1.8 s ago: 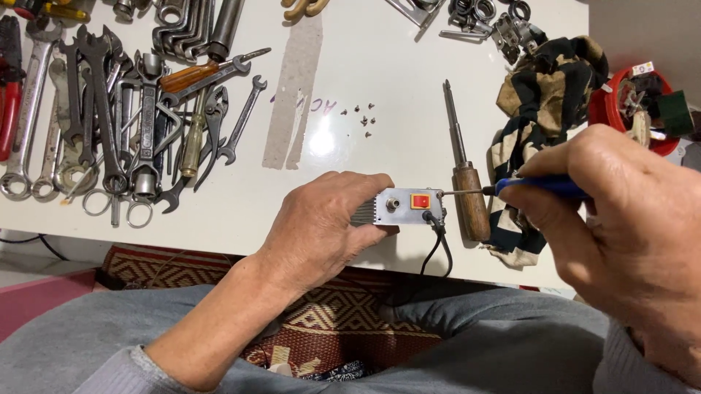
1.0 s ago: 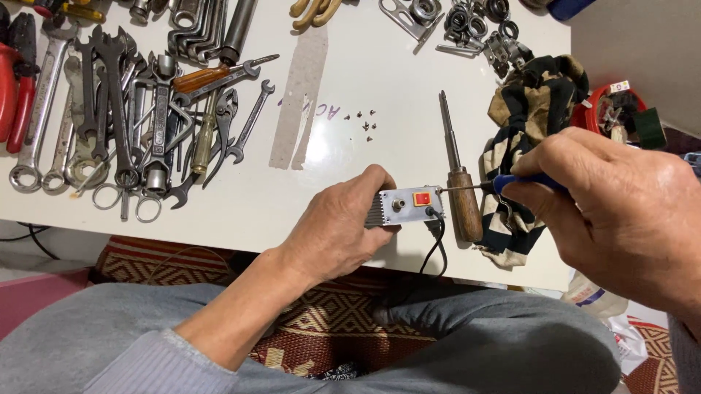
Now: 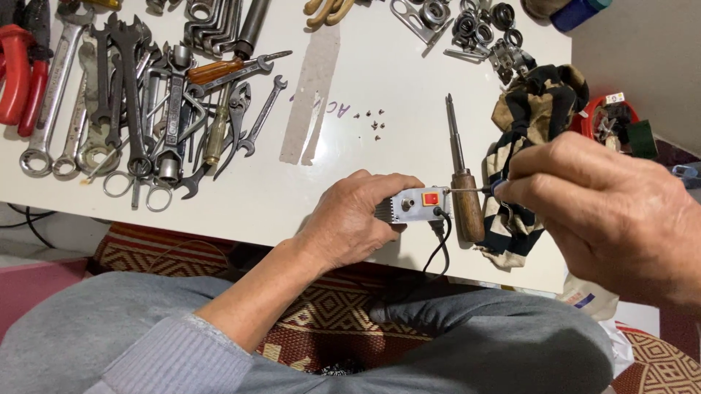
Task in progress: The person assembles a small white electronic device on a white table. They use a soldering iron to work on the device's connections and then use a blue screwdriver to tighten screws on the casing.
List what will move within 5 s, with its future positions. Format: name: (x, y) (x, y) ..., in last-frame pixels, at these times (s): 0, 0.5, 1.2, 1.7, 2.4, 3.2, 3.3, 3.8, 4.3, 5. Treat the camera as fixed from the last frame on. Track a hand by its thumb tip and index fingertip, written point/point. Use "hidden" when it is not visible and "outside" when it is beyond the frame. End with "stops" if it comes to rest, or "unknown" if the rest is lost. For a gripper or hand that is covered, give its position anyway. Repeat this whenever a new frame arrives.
blue-handled screwdriver: (498, 189) (501, 190) (514, 182) (505, 177) (497, 181) (498, 175) (501, 175) (500, 172) (519, 170) (526, 172)
left hand: (384, 232)/(420, 188) (380, 233)/(419, 186) (385, 233)/(419, 185) (384, 232)/(418, 185) (382, 231)/(419, 187) (381, 231)/(420, 188) (381, 232)/(421, 189) (386, 228)/(416, 186) (412, 226)/(445, 186) (415, 227)/(447, 190)
right hand: (521, 192)/(507, 191) (525, 192)/(509, 201) (511, 193)/(515, 170) (515, 182)/(511, 169) (507, 181)/(512, 170) (503, 171)/(514, 163) (502, 169)/(518, 165) (503, 179)/(504, 174) (502, 179)/(510, 164) (515, 181)/(521, 173)

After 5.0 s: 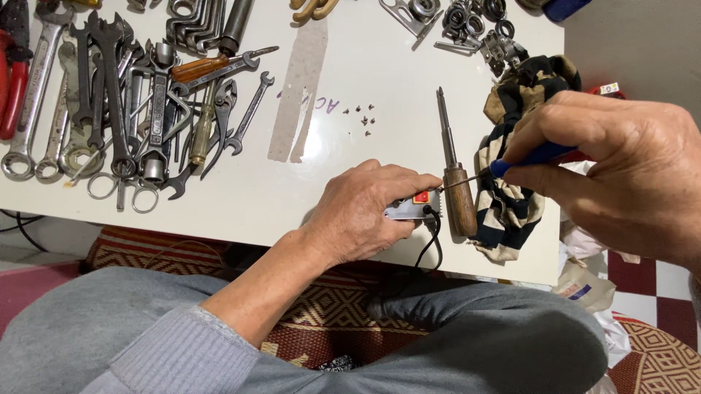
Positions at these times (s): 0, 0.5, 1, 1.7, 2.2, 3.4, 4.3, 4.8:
blue-handled screwdriver: (513, 164) (505, 173) (493, 172) (473, 185) (471, 184) (491, 173) (490, 177) (476, 174)
right hand: (502, 173)/(507, 165) (497, 175)/(507, 166) (491, 176)/(506, 164) (503, 190)/(497, 190) (504, 190)/(496, 188) (486, 177)/(502, 162) (487, 171)/(511, 172) (493, 176)/(492, 155)

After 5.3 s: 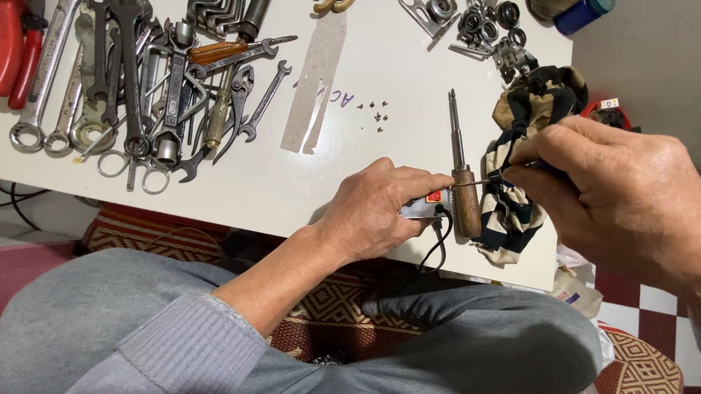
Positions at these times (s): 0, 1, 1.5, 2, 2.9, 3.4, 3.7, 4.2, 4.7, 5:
blue-handled screwdriver: (517, 171) (448, 164) (451, 171) (455, 178) (443, 144) (545, 101) (545, 114) (579, 120) (604, 132) (610, 134)
white electronic device with red switch: (426, 206) (397, 199) stops
small screw: (359, 106) (359, 106) (359, 106) (359, 106) hidden hidden hidden hidden (458, 110) (459, 109)
left hand: (412, 221)/(450, 180) (393, 220)/(395, 184) (396, 218)/(393, 179) (398, 219)/(393, 173) (363, 92)/(367, 91) (371, 107)/(368, 103) (364, 104)/(361, 107) (406, 79)/(406, 74) (460, 117)/(463, 105) (459, 119)/(468, 102)
right hand: (510, 167)/(518, 164) (444, 180)/(437, 160) (413, 141)/(415, 131) (420, 131)/(424, 117) (436, 163)/(437, 147) (502, 136)/(503, 112) (499, 142)/(498, 124) (514, 152)/(519, 123) (521, 157)/(524, 140) (526, 158)/(527, 141)

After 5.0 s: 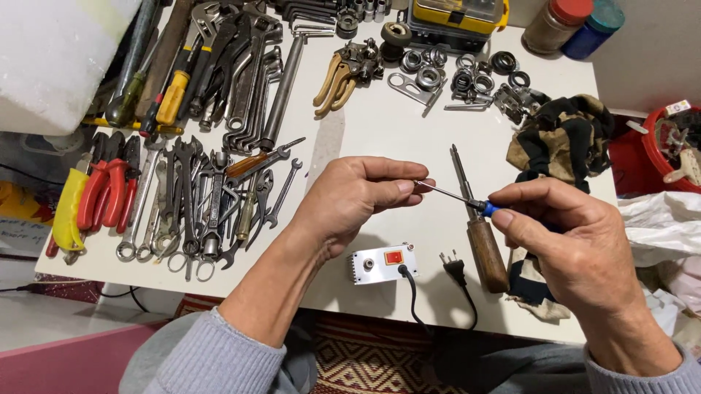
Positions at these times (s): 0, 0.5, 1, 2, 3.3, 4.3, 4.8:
blue-handled screwdriver: (490, 209) (493, 215) (486, 214) (482, 208) (466, 212) (429, 225) (391, 245)
small screw: (416, 182) (421, 187) (418, 195) (411, 208) (402, 205) (387, 215) (368, 245)
left hand: (414, 192)/(424, 175) (417, 195)/(423, 177) (416, 201)/(421, 187) (404, 213)/(415, 204) (396, 209)/(405, 201) (385, 220)/(391, 212) (366, 249)/(372, 240)
right hand: (495, 215)/(495, 198) (496, 218)/(496, 201) (492, 223)/(496, 209) (508, 200)/(534, 179) (493, 207)/(514, 186) (471, 217)/(498, 187) (444, 227)/(471, 196)

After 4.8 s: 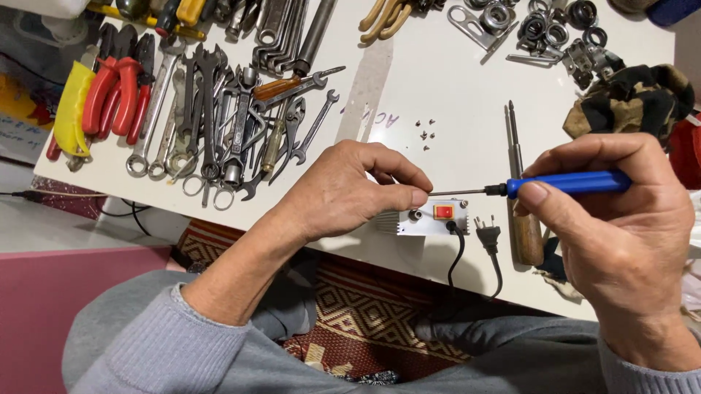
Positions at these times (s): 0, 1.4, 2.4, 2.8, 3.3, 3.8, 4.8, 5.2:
blue-handled screwdriver: (526, 187) (495, 194) (485, 205) (478, 204) (469, 210) (404, 221) (448, 190) (463, 184)
small screw: (429, 194) (403, 203) (405, 205) (404, 204) (404, 205) (402, 205) hidden hidden
left hand: (422, 199)/(428, 190) (399, 215)/(413, 198) (399, 214)/(412, 201) (399, 213)/(411, 200) (399, 216)/(409, 205) (398, 215)/(409, 202) (396, 205)/(406, 195) (400, 205)/(409, 194)
right hand: (524, 185)/(568, 152) (487, 195)/(532, 158) (475, 215)/(511, 174) (467, 215)/(498, 171) (464, 222)/(476, 184) (422, 234)/(409, 222) (437, 209)/(442, 170) (447, 197)/(467, 166)

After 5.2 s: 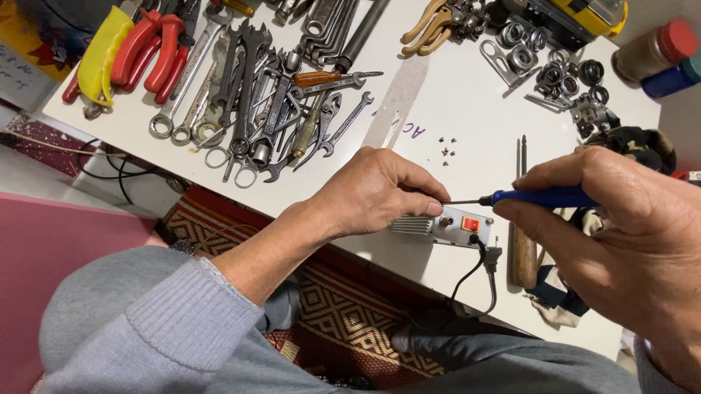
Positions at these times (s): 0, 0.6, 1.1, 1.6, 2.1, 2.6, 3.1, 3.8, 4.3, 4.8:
blue-handled screwdriver: (519, 198) (518, 200) (517, 197) (523, 194) (520, 203) (520, 202) (517, 201) (514, 203) (503, 208) (499, 207)
left hand: (441, 211)/(448, 202) (430, 224)/(449, 204) stops
right hand: (501, 208)/(526, 183) (503, 205)/(526, 183) (506, 201)/(528, 177) (513, 197)/(537, 175) (507, 208)/(526, 181) (510, 205)/(533, 179) (507, 204)/(530, 180) (504, 207)/(525, 183) (498, 223)/(505, 199) (480, 217)/(497, 197)

